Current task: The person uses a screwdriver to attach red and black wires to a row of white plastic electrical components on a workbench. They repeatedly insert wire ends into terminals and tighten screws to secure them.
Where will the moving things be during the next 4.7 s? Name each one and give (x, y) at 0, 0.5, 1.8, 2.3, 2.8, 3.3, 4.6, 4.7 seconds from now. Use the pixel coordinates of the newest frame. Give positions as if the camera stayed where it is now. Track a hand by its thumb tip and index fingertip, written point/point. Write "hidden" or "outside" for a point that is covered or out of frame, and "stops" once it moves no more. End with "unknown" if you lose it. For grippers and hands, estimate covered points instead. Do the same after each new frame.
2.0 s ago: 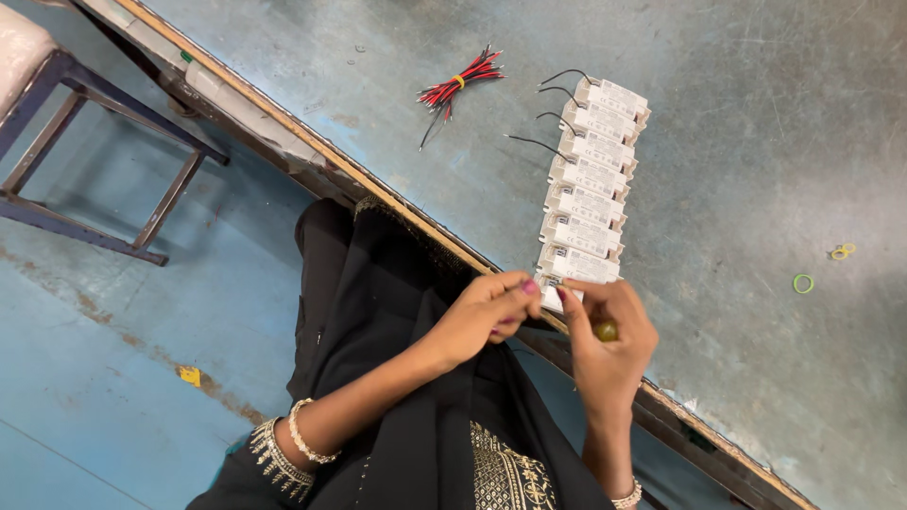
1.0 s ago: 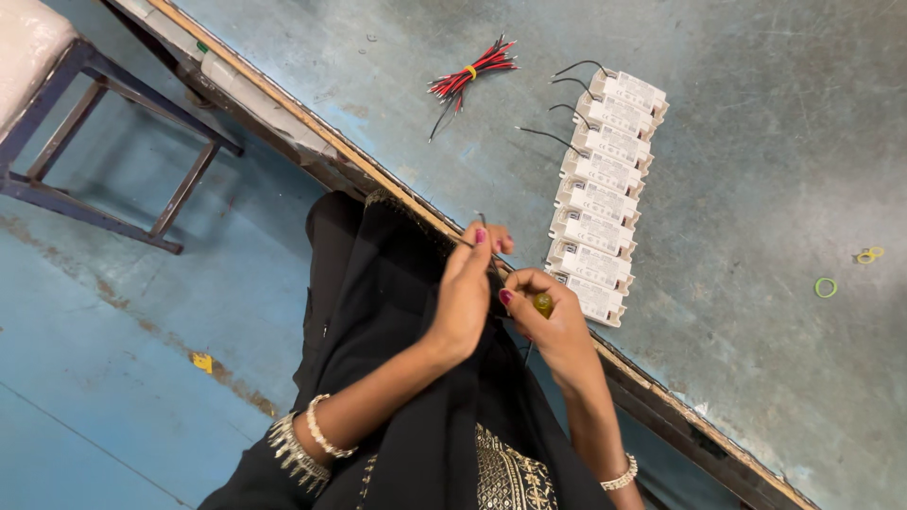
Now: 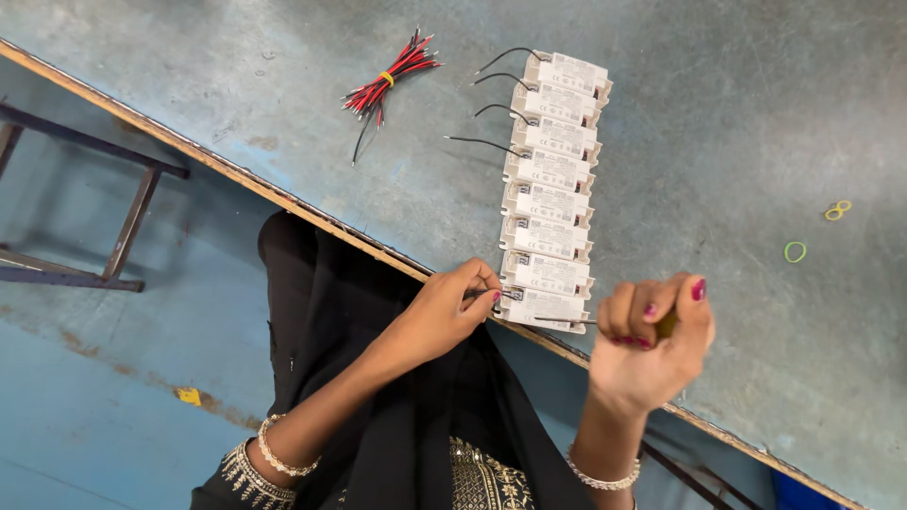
yellow-handled screwdriver: (612, 324) (578, 311) (570, 305) (573, 297) (569, 301) (575, 302) (572, 299) (580, 293)
short black wire: (485, 292) (484, 294) (502, 291) (487, 268) (489, 272) (492, 278) stops
short black wire: (458, 288) (475, 294) hidden hidden (488, 269) (487, 276) (480, 246) (477, 232)
left hand: (498, 295)/(492, 289) (503, 300)/(496, 295) (510, 301)/(505, 290) (511, 279)/(503, 278) (507, 280)/(503, 276) (512, 288)/(508, 283) (498, 247)/(509, 250) (489, 234)/(502, 233)
right hand: (705, 289)/(658, 321) (649, 288)/(613, 321) (629, 283)/(612, 321) (611, 278)/(585, 308) (618, 282)/(596, 312) (630, 285)/(603, 319) (632, 281)/(612, 315) (648, 267)/(626, 305)

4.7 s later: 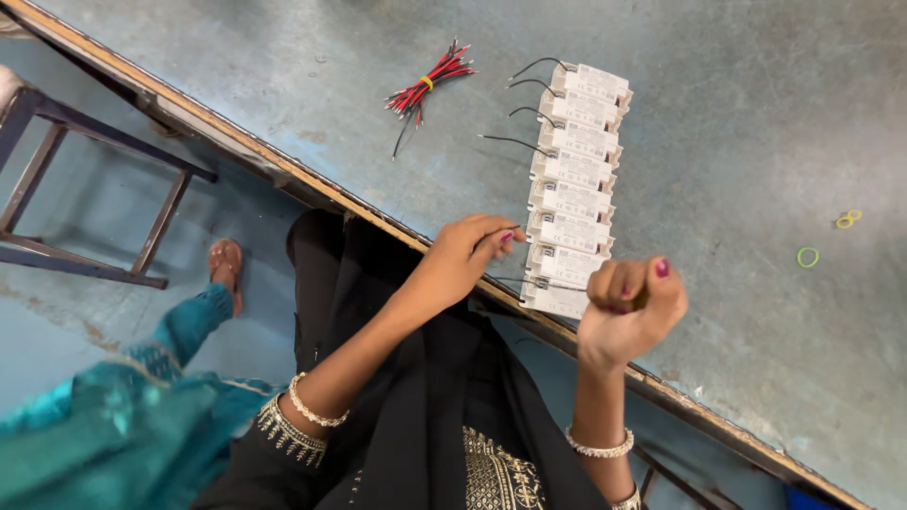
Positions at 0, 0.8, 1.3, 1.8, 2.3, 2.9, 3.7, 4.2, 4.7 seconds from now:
yellow-handled screwdriver: (598, 292) (592, 263) (588, 263) (583, 268) (583, 276) (538, 290) (477, 309) (503, 304) (526, 312)
banded bundle of red and black wires: (427, 82) (427, 82) (427, 82) (427, 82) (427, 82) (430, 88) (363, 199) (427, 277) (433, 279)
short black wire: (497, 232) (516, 245) (518, 249) (524, 246) (509, 244) stops
short black wire: hidden hidden hidden hidden hidden hidden (445, 243) (501, 251) (538, 267)
left hand: (508, 236)/(520, 235) (530, 254)/(527, 248) (531, 259)/(525, 254) (534, 258)/(525, 251) (507, 195)/(495, 193) (428, 87)/(434, 92) (354, 205)/(363, 197) (419, 289)/(427, 271) (425, 302)/(430, 286)
right hand: (665, 266)/(643, 304) (647, 235)/(622, 271) (637, 234)/(614, 275) (637, 242)/(614, 280) (637, 245)/(616, 284) (554, 193)/(543, 217) (434, 289)/(420, 299) (458, 279)/(450, 273) (481, 280)/(475, 275)

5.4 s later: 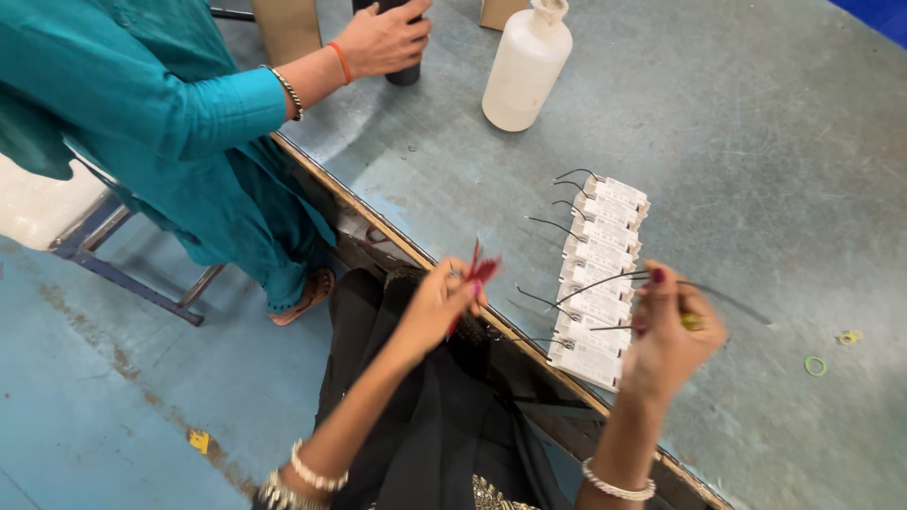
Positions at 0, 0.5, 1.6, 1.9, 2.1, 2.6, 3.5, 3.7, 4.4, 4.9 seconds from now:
yellow-handled screwdriver: (656, 326) (627, 345) (632, 233) (625, 228) (621, 228) (615, 227) (599, 230) (600, 229) (584, 242) (582, 245)
banded bundle of red and black wires: (475, 283) (481, 222) stops
short black wire: (602, 282) (566, 324) (549, 240) (548, 249) (546, 250) (549, 251) (554, 246) (537, 242) stops
short black wire: (716, 293) (645, 309) (554, 201) (561, 204) (562, 206) (560, 213) (532, 205) (527, 203) (529, 254) (530, 258)
left hand: (477, 282)/(476, 280) (563, 307)/(564, 305) (563, 237)/(558, 233) (562, 247)/(561, 243) (562, 249)/(561, 245) (560, 251)/(558, 245) (548, 231)/(551, 235) (531, 226)/(531, 227) (544, 268)/(540, 262) (546, 275)/(541, 270)
right hand: (656, 270)/(647, 269) (598, 309)/(588, 308) (683, 189)/(665, 225) (668, 192)/(651, 228) (665, 192)/(646, 228) (659, 191)/(645, 227) (644, 188)/(636, 225) (648, 185)/(637, 221) (617, 194)/(615, 228) (615, 196)/(612, 231)

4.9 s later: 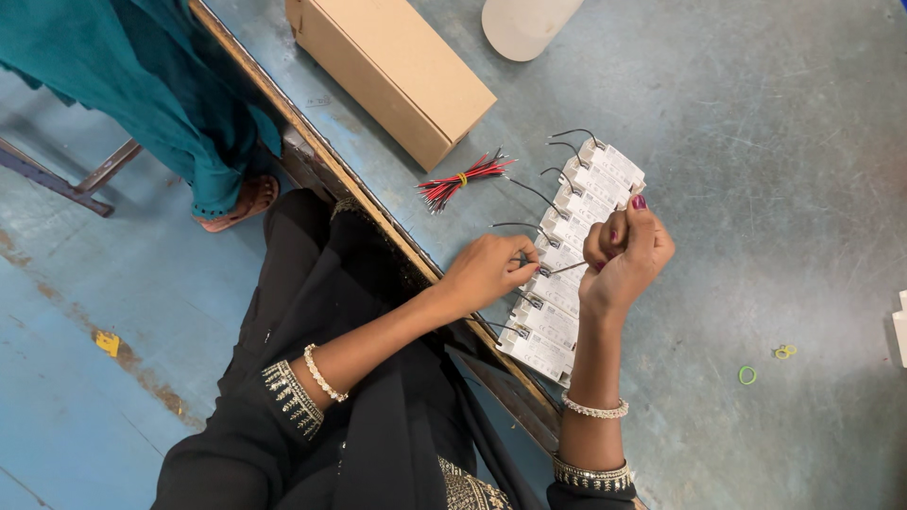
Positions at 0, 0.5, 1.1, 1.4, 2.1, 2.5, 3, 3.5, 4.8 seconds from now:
yellow-handled screwdriver: (591, 261) (581, 259) (618, 287) (617, 297) (627, 294) (643, 411) (643, 411) (643, 411) (590, 396)
banded bundle of red and black wires: (463, 178) (463, 178) (463, 178) (463, 178) (463, 178) (463, 178) (471, 186) (499, 232) (500, 325)
short black wire: (523, 259) (536, 275) (543, 275) (544, 275) (547, 277) (570, 310) stops
white plastic electrical component: (540, 353) (540, 353) (540, 353) (540, 353) (540, 353) (536, 352) (556, 361) (550, 338) (580, 373)
white plastic electrical component: (551, 323) (551, 323) (551, 323) (551, 323) (551, 323) (559, 328) (575, 339) (569, 315) hidden
white plastic electrical component: (560, 290) (559, 297) (577, 302) (577, 302) (582, 300) (590, 307) (592, 315) (587, 298) (608, 321)
left hand: (533, 270)/(528, 262) (547, 285)/(541, 278) (546, 286)/(542, 280) (545, 286)/(542, 280) (557, 278)/(555, 271) (513, 221)/(518, 209) (473, 204)/(480, 179) (498, 247)/(509, 241) (495, 333)/(507, 324)
right hand: (641, 203)/(626, 244) (613, 194)/(606, 232) (685, 243)/(663, 284) (691, 262)/(663, 298) (706, 262)/(679, 297) (518, 381)/(555, 310) (554, 404)/(632, 322) (544, 379)/(611, 307) (545, 348)/(545, 321)

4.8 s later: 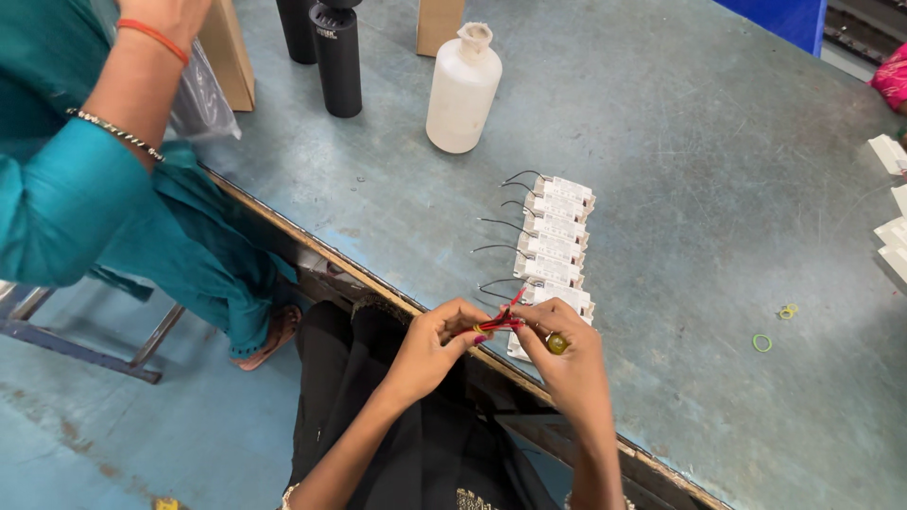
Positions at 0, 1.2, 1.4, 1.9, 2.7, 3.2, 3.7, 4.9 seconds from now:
yellow-handled screwdriver: (556, 344) (667, 313) (722, 333) (687, 356) (612, 370) (569, 381) (559, 391) (574, 310)
banded bundle of red and black wires: (483, 327) (476, 310) (444, 243) (413, 242) stops
small bunch of red wires: (507, 315) (590, 275) (648, 277) (620, 310) (529, 363) (483, 397) (498, 392) (502, 302)
left hand: (481, 335)/(488, 325) (473, 311)/(485, 292) (443, 252)/(434, 248) outside/(699, 425) (567, 363)/(561, 291) outside/(520, 462) (510, 394)/(523, 368) (507, 322)/(502, 315)
right hand: (520, 328)/(513, 308) (630, 282)/(626, 277) (703, 290)/(698, 284) (666, 318)/(661, 311) (574, 359)/(565, 349) (526, 384)/(518, 376) (517, 394)/(510, 388) (623, 281)/(594, 302)

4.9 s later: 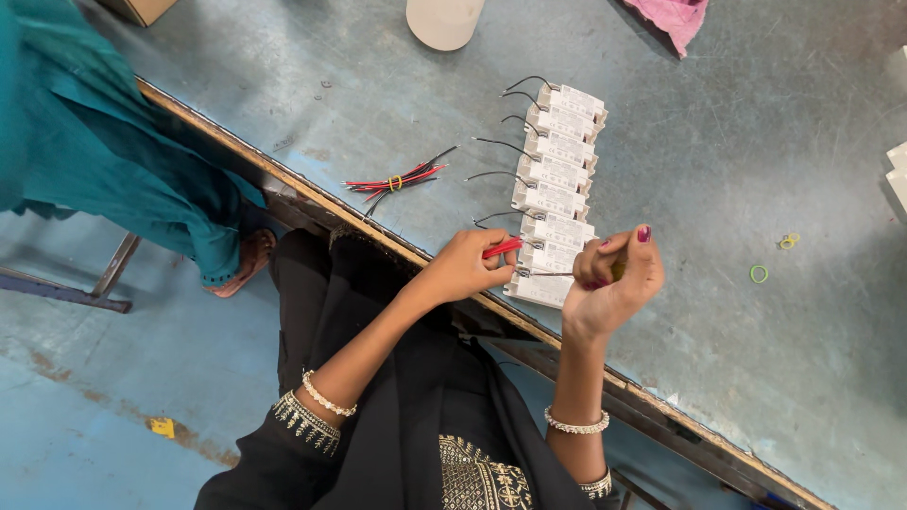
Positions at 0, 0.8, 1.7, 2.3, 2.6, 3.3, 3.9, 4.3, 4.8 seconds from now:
yellow-handled screwdriver: (590, 272) (581, 272) (581, 265) (540, 280) (540, 282) (529, 296) (551, 360) (561, 478) (559, 377)
small bunch of red wires: (502, 249) (499, 250) (499, 237) (465, 269) (466, 266) (461, 262) (452, 316) (446, 501) (436, 345)
left hand: (507, 272)/(501, 263) (511, 266)/(502, 262) (501, 251)/(506, 249) (486, 255)/(489, 253) (484, 256)/(485, 258) (470, 261)/(456, 263) (465, 328)/(451, 330) (421, 491)/(452, 493) (451, 355)/(458, 377)
right hand: (650, 236)/(611, 259) (630, 234)/(595, 260) (635, 223)/(603, 251) (507, 252)/(501, 245) (509, 258)/(505, 258) (500, 273)/(490, 275) (508, 358)/(505, 362) (542, 491)/(545, 492) (527, 383)/(518, 373)

